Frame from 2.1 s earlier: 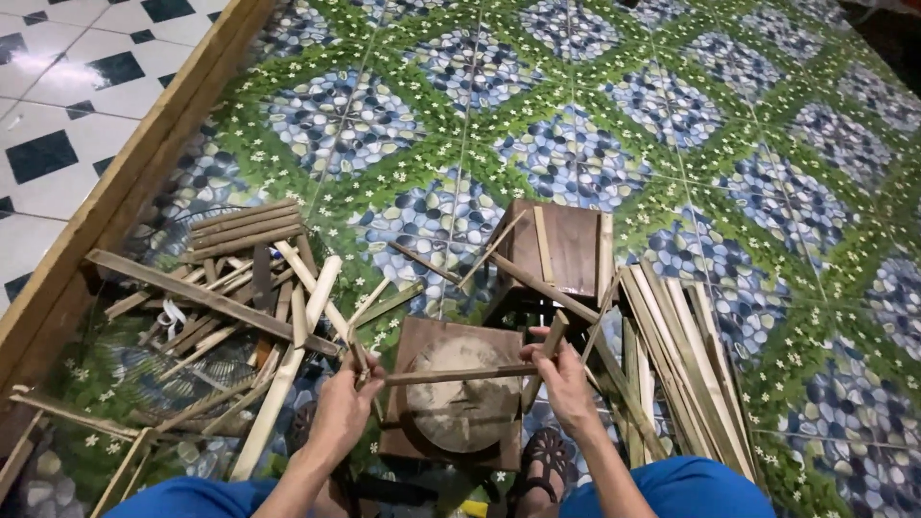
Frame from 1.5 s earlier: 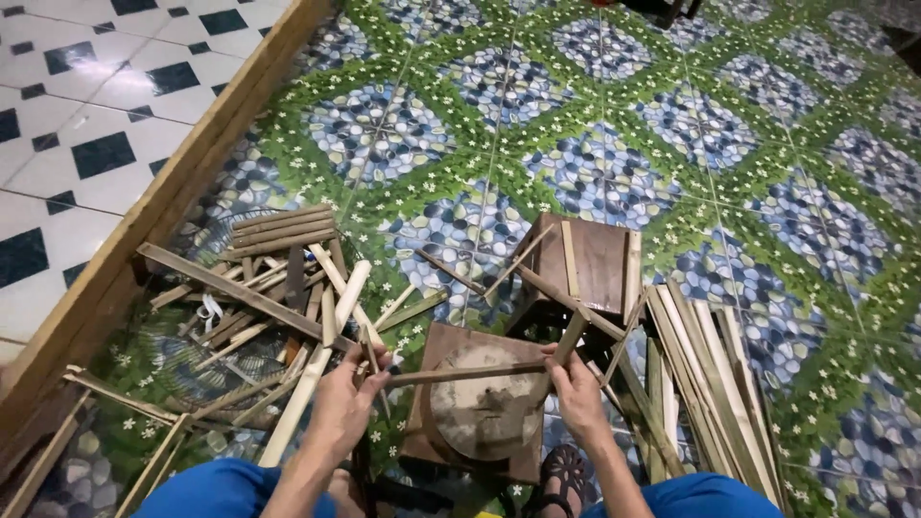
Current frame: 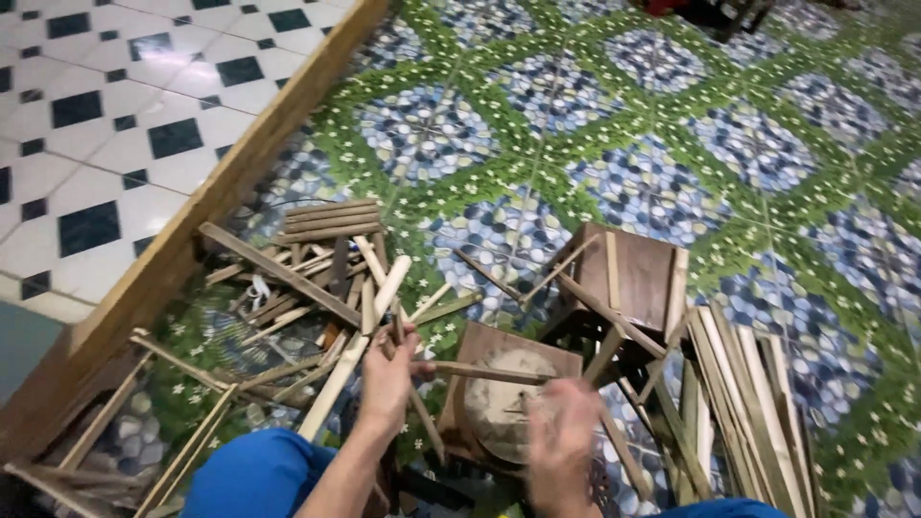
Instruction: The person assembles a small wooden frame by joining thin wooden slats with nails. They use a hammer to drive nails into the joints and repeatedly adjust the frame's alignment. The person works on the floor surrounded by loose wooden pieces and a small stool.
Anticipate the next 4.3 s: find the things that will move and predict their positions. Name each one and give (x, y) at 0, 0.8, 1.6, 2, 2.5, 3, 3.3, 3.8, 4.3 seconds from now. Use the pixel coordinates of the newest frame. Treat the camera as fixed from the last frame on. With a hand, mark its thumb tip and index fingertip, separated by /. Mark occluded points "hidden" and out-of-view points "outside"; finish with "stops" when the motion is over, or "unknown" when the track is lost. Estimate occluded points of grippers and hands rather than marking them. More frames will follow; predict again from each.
wooden side slat: (413, 386) (415, 349) (437, 350) (469, 353) (455, 355) (438, 345) (447, 355) (455, 358) (460, 358)
narrow wooden crossbar slat: (492, 374) (499, 376) (518, 393) (543, 397) (542, 391) (537, 372) (544, 378) (547, 386) (542, 379)
wooden side slat: (600, 360) (607, 359) (631, 384) (676, 396) (608, 412) (625, 370) (628, 379) (628, 389) (619, 376)
flat bamboo slat: hidden (495, 354) (554, 342) (571, 354) (620, 333) (664, 314) (662, 318) (652, 330) (685, 363)
left hand: (418, 336)/(420, 327) (426, 340)/(427, 322) (444, 360)/(450, 354) (475, 365)/(479, 363) (464, 360)/(469, 349) (461, 345)/(456, 348) (464, 354)/(461, 355) (471, 360)/(467, 360) (477, 360)/(470, 363)
right hand: (528, 406)/(553, 384) (509, 386)/(498, 357) (520, 347)/(510, 321) (539, 362)/(525, 330) (638, 328)/(624, 314) (655, 330)/(648, 302) (657, 334)/(647, 311) (649, 350)/(643, 326) (648, 328)/(641, 300)

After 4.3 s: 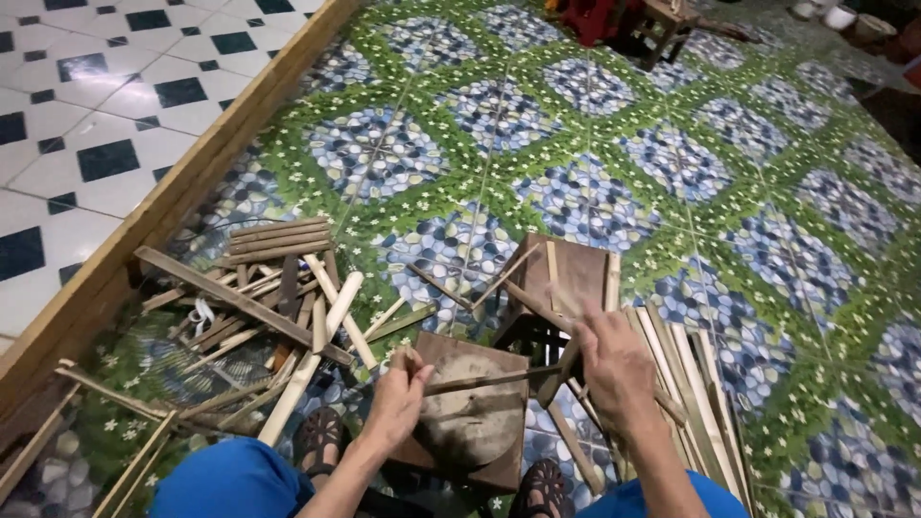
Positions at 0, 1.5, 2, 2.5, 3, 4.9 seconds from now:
wooden side slat: (410, 366) (411, 381) (409, 378) (389, 374) (402, 385) hidden
narrow wooden crossbar slat: (489, 380) (478, 396) (488, 378) (480, 385) (471, 366) hidden
wooden side slat: (558, 371) (573, 340) (559, 366) (559, 381) (552, 318) hidden
flat bamboo slat: (612, 353) (518, 353) (496, 342) (473, 346) (516, 324) (588, 451)
left hand: (427, 367)/(421, 370) (422, 360)/(425, 367) (414, 359)/(417, 367) (395, 346)/(399, 356) (385, 339)/(396, 358) unknown
right hand: (578, 323)/(572, 299) (477, 333)/(474, 342) (567, 320)/(558, 312) (552, 338)/(555, 301) (543, 326)/(534, 333) (530, 463)/(527, 466)

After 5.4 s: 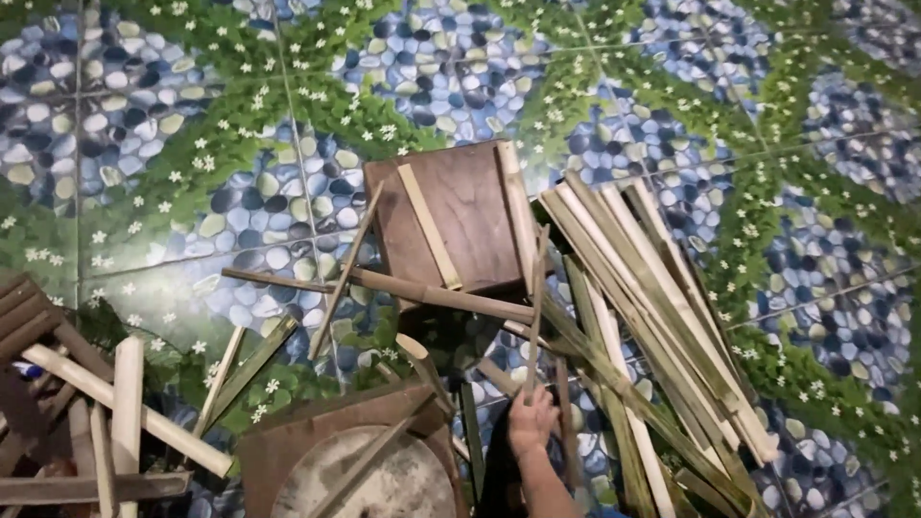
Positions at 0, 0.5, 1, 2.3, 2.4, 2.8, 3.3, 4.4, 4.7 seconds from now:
narrow wooden crossbar slat: hidden (335, 468) outside (305, 508) (302, 510) outside outside outside outside
wide flat bamboo slat: (518, 394) (492, 410) (386, 472) (276, 460) (278, 456) (297, 383) (403, 361) (422, 438) (366, 368)

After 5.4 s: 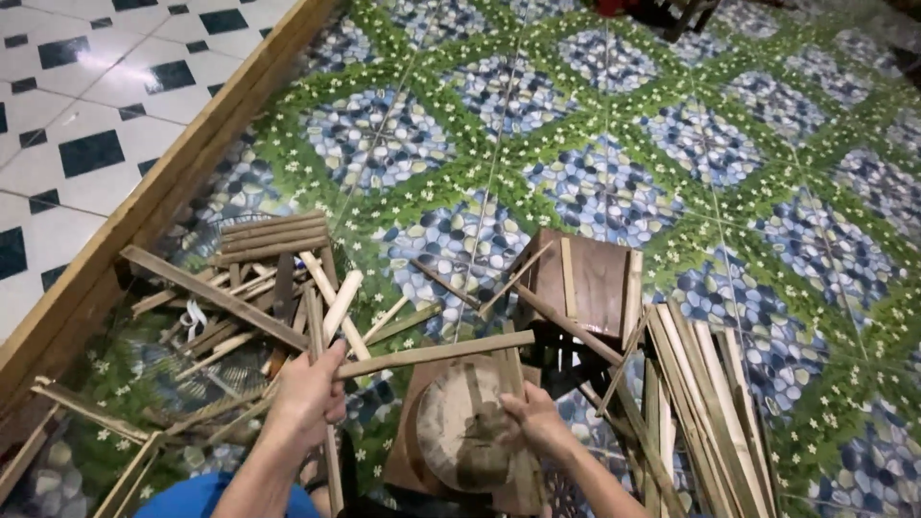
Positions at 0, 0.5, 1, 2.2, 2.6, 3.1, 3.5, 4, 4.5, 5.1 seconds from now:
wooden side slat: (325, 396) (326, 395) (330, 393) (414, 412) (406, 422) (402, 415) (395, 407) (424, 423) (417, 417) (422, 415)
narrow wooden crossbar slat: (435, 353) (437, 361) (438, 358) (495, 358) (484, 361) (432, 431) (438, 417) (504, 374) (490, 400) (514, 373)
wooden side slat: (518, 424) (481, 419) (481, 432) stops
wide flat bamboo slat: (522, 410) (512, 418) (514, 417) (593, 350) (597, 342) (501, 508) (560, 440) (627, 363) (619, 449) (611, 364)
left hand: (340, 343)/(336, 362) (344, 347)/(341, 365) (347, 343)/(348, 363) (397, 350)/(431, 372) (387, 357)/(409, 387) (379, 360)/(406, 381) (365, 356)/(397, 373) (416, 362)/(433, 393) (400, 358)/(420, 385) (428, 361)/(440, 395)
right hand: (501, 396)/(504, 399) (490, 405)/(491, 398) (499, 391)/(505, 384) (598, 316)/(580, 323) (576, 316)/(556, 329) (467, 494)/(466, 488) (474, 470)/(476, 468) (604, 333)/(587, 343) (496, 405)/(507, 420) (626, 335)/(599, 349)

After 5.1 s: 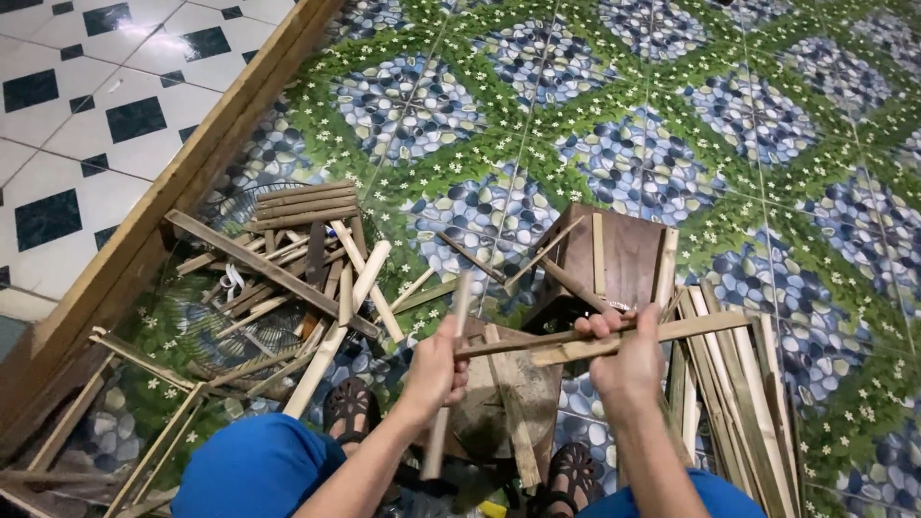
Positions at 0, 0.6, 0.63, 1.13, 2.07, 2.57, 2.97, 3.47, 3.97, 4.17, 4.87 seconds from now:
wooden side slat: (448, 377) (467, 408) (467, 409) (436, 399) (438, 364) (439, 377) (449, 369) (466, 356) (462, 375) (468, 385) (469, 380)
narrow wooden crossbar slat: (540, 341) (528, 381) (529, 382) (568, 360) (525, 321) (581, 345) (611, 317) (617, 300) stops
wide flat bamboo slat: (640, 337) (666, 376) (667, 373) (710, 334) (549, 410) (603, 282) (632, 246) (587, 316) (582, 403) (582, 404) (586, 374)
left hand: (454, 325)/(466, 358) (473, 345)/(484, 375) (474, 344)/(485, 376) (433, 326)/(447, 359) (450, 348)/(458, 342) (449, 367)/(450, 360) unknown
right hand: (657, 308)/(628, 321) (594, 357)/(578, 376) (597, 358)/(579, 378) (728, 307)/(687, 328) (513, 331)/(531, 336) (590, 274)/(592, 275) (619, 253)/(627, 253) (575, 325)/(566, 298) (554, 405)/(533, 360) (552, 407)/(535, 363) (566, 385)/(544, 352)

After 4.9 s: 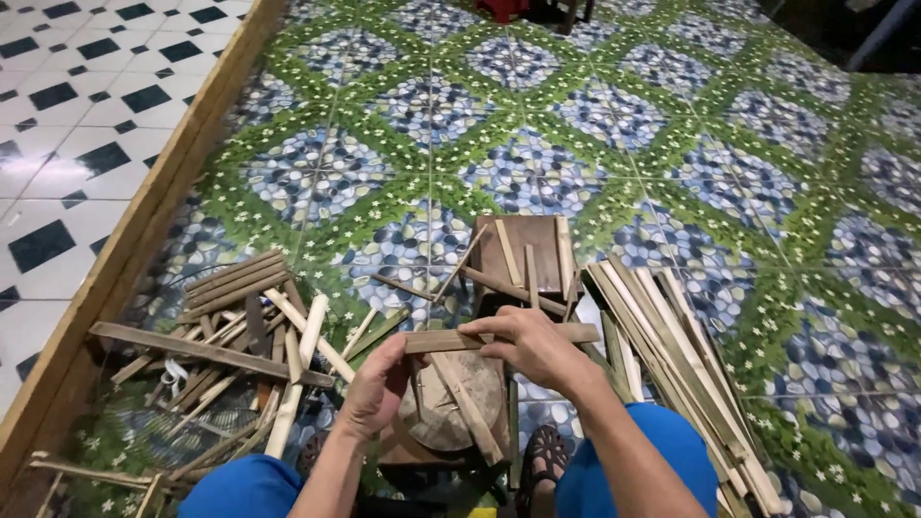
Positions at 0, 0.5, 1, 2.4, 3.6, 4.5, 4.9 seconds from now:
wide flat bamboo slat: (501, 338) (502, 335) (509, 335) (430, 291) (421, 285) stops
left hand: (402, 342)/(420, 334) (405, 340)/(418, 331) (412, 335)/(425, 337) (406, 353)/(419, 340) (417, 345)/(431, 330) stops
right hand: (482, 349)/(459, 329) (480, 345)/(458, 325) (493, 349)/(467, 326) (452, 401)/(446, 398) (470, 348)/(461, 331) (444, 344)/(437, 350) (434, 346)/(425, 347)

